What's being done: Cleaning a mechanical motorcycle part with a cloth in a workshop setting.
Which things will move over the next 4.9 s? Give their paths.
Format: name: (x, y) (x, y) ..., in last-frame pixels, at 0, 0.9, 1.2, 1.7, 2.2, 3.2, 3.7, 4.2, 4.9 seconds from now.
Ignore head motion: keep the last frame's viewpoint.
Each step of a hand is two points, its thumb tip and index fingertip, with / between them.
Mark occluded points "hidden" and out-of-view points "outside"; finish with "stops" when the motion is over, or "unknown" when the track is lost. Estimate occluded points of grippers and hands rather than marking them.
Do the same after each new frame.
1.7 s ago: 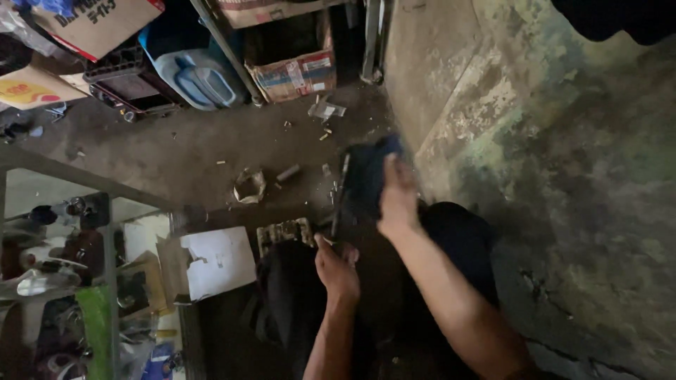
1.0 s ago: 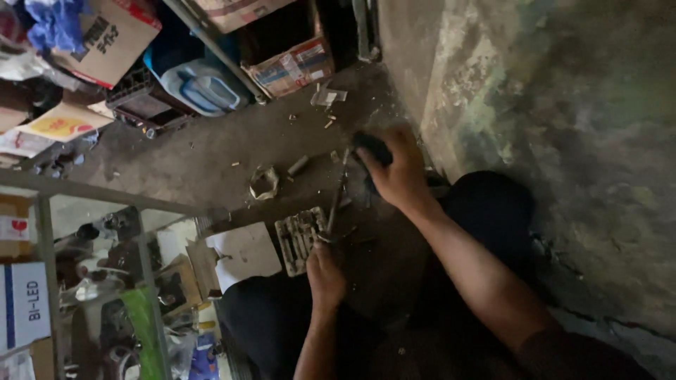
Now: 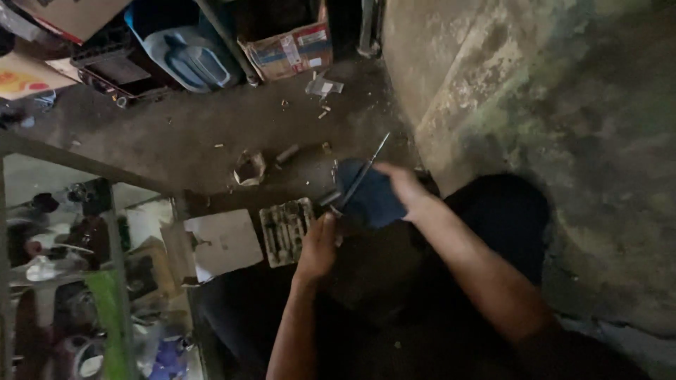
dark blue cloth: (370, 194) (349, 201) (383, 151) (372, 164) (338, 188) (338, 193) (335, 174) (353, 155) (322, 180)
metal shaft with collar: (351, 190) (329, 203) (343, 191) (342, 194) (348, 187) (323, 186) (316, 193) (328, 181) (320, 177)
left hand: (329, 215)/(335, 236) (328, 209)/(335, 216) (326, 214)/(331, 230) (322, 205)/(322, 226) (326, 204)/(325, 225) (312, 200)/(324, 216) (307, 201)/(320, 215) (313, 201)/(321, 221) (306, 195)/(313, 213)
right hand: (377, 168)/(359, 176) (357, 180)/(356, 162) (381, 141)/(386, 128) (383, 150)/(364, 150) (353, 165)/(340, 171) (342, 167)/(337, 171) (345, 167)/(343, 155) (349, 149)/(351, 140) (349, 194)/(324, 162)

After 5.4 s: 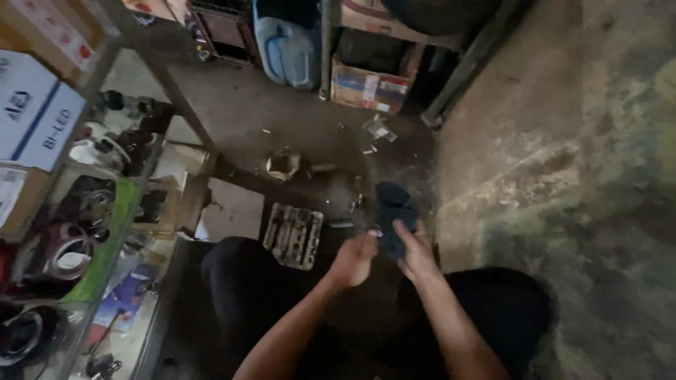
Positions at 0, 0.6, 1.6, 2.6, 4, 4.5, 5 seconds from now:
dark blue cloth: (395, 216) (456, 207) (482, 213) (395, 230) (417, 219) (390, 257) (406, 260)
metal shaft with collar: (376, 231) (404, 243) (386, 234) (371, 233) (358, 243) (346, 241) (350, 239)
left hand: (370, 238)/(368, 252) (383, 252)/(373, 264) (369, 245)/(357, 268) (366, 253)/(367, 250) (359, 247)/(360, 242) (349, 244)/(349, 241) (352, 241)/(355, 238)
right hand: (395, 222)/(393, 209) (462, 205)/(450, 201) (504, 217)/(491, 207) (385, 244)/(391, 222) (404, 230)/(418, 213) (389, 277)/(393, 247) (409, 278)/(407, 233)

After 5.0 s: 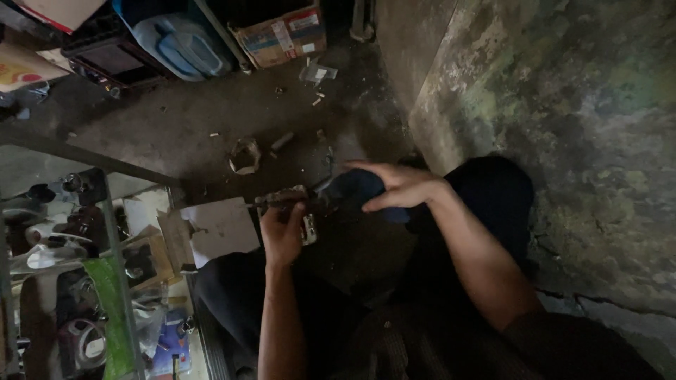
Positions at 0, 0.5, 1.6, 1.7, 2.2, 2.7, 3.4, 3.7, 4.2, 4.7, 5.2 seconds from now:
dark blue cloth: (358, 191) (343, 205) (338, 188) (349, 177) (388, 165) (342, 188) (339, 188) (339, 186) (343, 181) (337, 172) (336, 181)
metal shaft with collar: (296, 201) (298, 198) (286, 192) (290, 192) (252, 192) (283, 193) (299, 194) (310, 197) (317, 189) (303, 187) (314, 189)
left hand: (298, 202)/(301, 197) (310, 201)/(313, 196) (299, 189)/(299, 185) (302, 190)/(303, 188) (263, 191)/(261, 185) (281, 197)/(285, 193) (301, 196)/(301, 185) (307, 193)/(301, 177) (318, 194)/(320, 188) (303, 194)/(298, 181) (307, 194)/(312, 179)
right hand: (367, 208)/(348, 163) (343, 228)/(320, 181) (327, 202)/(334, 173) (331, 189)/(339, 166) (390, 131)/(380, 144) (334, 206)/(341, 162) (331, 206)/(327, 169) (334, 193)/(329, 169) (338, 174)/(330, 156) (342, 171)/(344, 139) (327, 194)/(326, 167)

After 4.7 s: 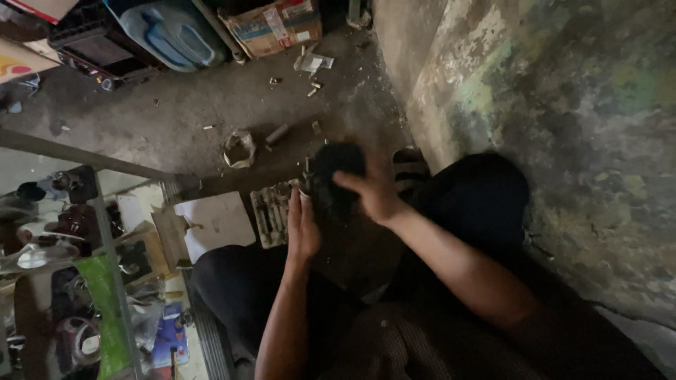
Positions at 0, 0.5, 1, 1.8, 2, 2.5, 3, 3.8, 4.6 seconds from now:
dark blue cloth: (338, 171) (337, 179) (333, 183) (333, 181) (331, 177) (338, 165) (313, 179) (336, 194) (327, 209)
metal shaft with collar: (304, 185) (315, 187) (327, 208) (304, 194) (305, 191) (297, 185) (294, 187) (315, 196) (303, 221)
left hand: (303, 192)/(299, 178) (308, 193)/(313, 177) (322, 211)/(330, 219) (306, 192)/(299, 191) (306, 195)/(295, 189) (298, 194)/(288, 183) (297, 191)/(290, 187) (309, 206)/(310, 208) (290, 227)/(289, 224)
right hand: (343, 170)/(346, 138) (328, 192)/(327, 166) (332, 198)/(326, 165) (319, 186)/(322, 176) (315, 188)/(323, 170) (324, 167)/(345, 150) (320, 185)/(317, 163) (341, 166)/(317, 177) (328, 228)/(316, 207)

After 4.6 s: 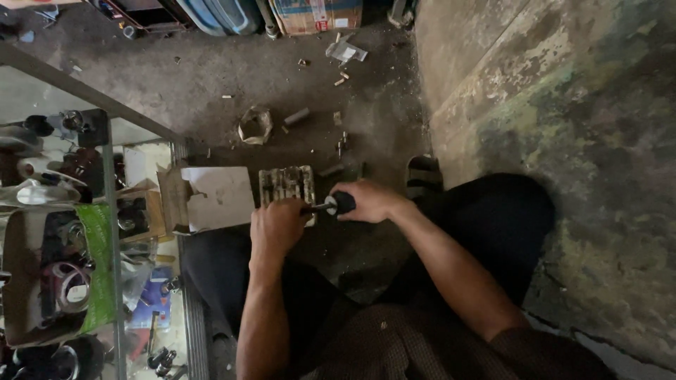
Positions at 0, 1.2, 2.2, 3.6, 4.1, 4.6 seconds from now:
dark blue cloth: (342, 202) (385, 130) (366, 148) (385, 123) (428, 110) (342, 174)
metal shaft with collar: (318, 209) (317, 173) (348, 186) (357, 160) (322, 166) (328, 150)
left hand: (304, 213)/(304, 209) (319, 179)/(312, 166) (349, 186)/(342, 176) (358, 172)/(357, 199) (315, 188)/(315, 189) (309, 176)/(320, 176)
right hand: (340, 221)/(331, 197) (403, 108)/(393, 95) (384, 114)/(374, 129) (422, 83)/(379, 107) (459, 89)/(444, 94) (336, 182)/(341, 154)

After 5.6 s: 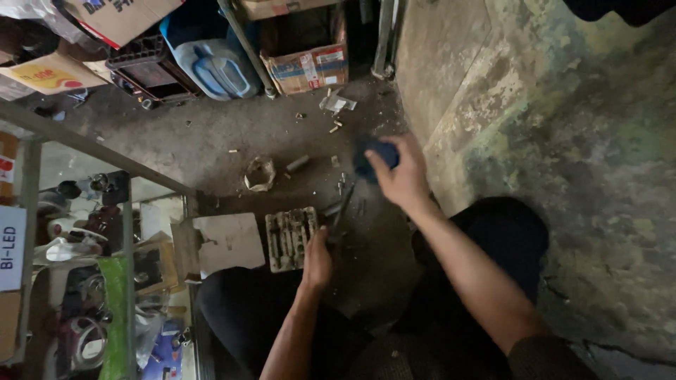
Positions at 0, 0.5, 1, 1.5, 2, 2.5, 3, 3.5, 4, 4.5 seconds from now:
dark blue cloth: (375, 158) (351, 200) (336, 199) (352, 193) (367, 173) (328, 201) (331, 217) (405, 144) (333, 218) (345, 195)
metal shaft with collar: (338, 220) (334, 212) (319, 213) (323, 205) (331, 206) (319, 215) (335, 206) (325, 218) (326, 222) (341, 223)
left hand: (320, 227)/(337, 226) (317, 234)/(324, 239) (315, 224)/(315, 231) (310, 227)/(314, 236) (319, 226)/(314, 233) (319, 224)/(316, 227) (315, 225)/(324, 227) (309, 231)/(325, 243) (313, 229)/(319, 243) (329, 234)/(327, 255)
right hand: (368, 155)/(381, 142) (363, 177)/(354, 179) (335, 202)/(339, 186) (358, 174)/(363, 165) (381, 155)/(370, 158) (330, 206)/(329, 191) (345, 195)/(338, 198) (423, 131)/(397, 123) (332, 227)/(330, 213) (358, 173)/(355, 171)

